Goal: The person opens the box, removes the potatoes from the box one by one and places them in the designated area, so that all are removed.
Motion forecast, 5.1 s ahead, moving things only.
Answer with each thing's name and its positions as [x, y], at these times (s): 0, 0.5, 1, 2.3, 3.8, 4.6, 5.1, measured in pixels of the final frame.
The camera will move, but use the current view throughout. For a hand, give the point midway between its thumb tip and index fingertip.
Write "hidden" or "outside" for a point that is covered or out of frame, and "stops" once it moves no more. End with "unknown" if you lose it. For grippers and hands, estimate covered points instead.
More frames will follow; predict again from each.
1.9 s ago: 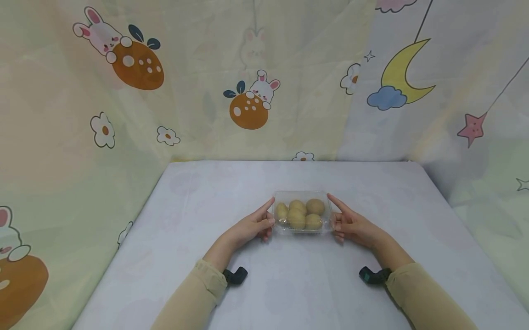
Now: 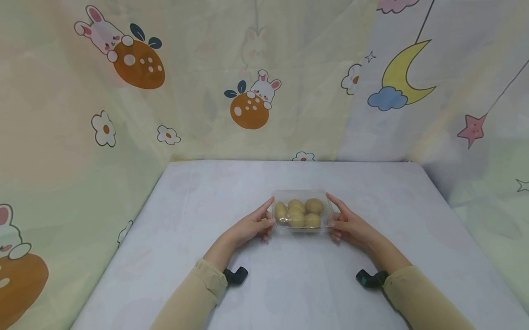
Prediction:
clear plastic clamshell box: [301, 213] [300, 212] [301, 211] [301, 205] stops
right hand: [331, 210] [333, 206] [333, 203] [332, 185] [326, 172] [323, 177] [324, 179]

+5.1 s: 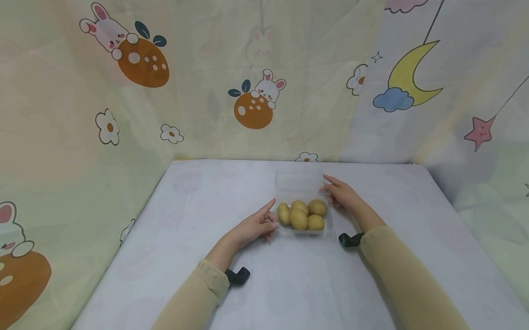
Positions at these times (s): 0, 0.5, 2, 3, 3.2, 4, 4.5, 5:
right hand: [327, 180] [327, 182] [332, 203] [333, 208] stops

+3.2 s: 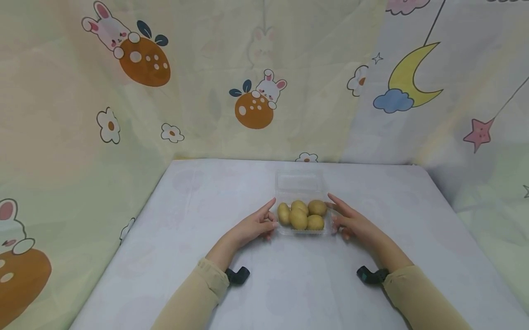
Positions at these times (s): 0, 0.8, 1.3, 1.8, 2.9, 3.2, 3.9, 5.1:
small yellow potato: [298, 219] [298, 219] [298, 219] [298, 219] [298, 218] [298, 218] [288, 211] [260, 204]
left hand: [279, 212] [281, 201] [294, 205] [302, 213] [303, 217] [303, 218] [293, 209] [262, 203]

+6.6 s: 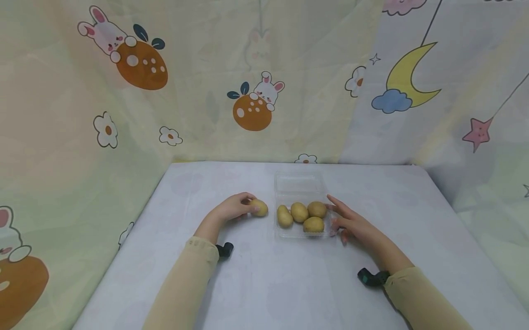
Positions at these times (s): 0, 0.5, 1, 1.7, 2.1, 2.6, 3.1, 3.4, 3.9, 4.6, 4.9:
left hand: [260, 206] [260, 205] [260, 204] [262, 198] [280, 202] [289, 213] [291, 216] [292, 217] [292, 217] [292, 216] [292, 211]

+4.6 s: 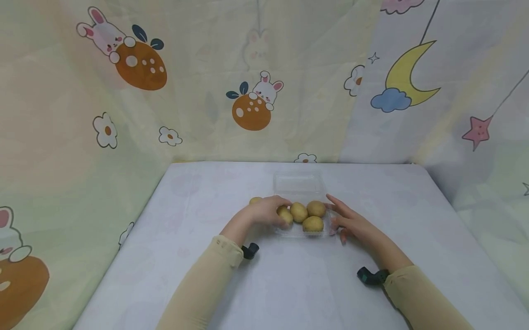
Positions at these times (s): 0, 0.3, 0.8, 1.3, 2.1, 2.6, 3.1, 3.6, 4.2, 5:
small oblong yellow potato: [285, 216] [283, 212] [281, 205] [276, 202] [267, 198] [254, 197] [244, 201] [241, 204] stops
left hand: [291, 215] [292, 211] [288, 204] [283, 203] [273, 200] [260, 198] [247, 200] [245, 203] stops

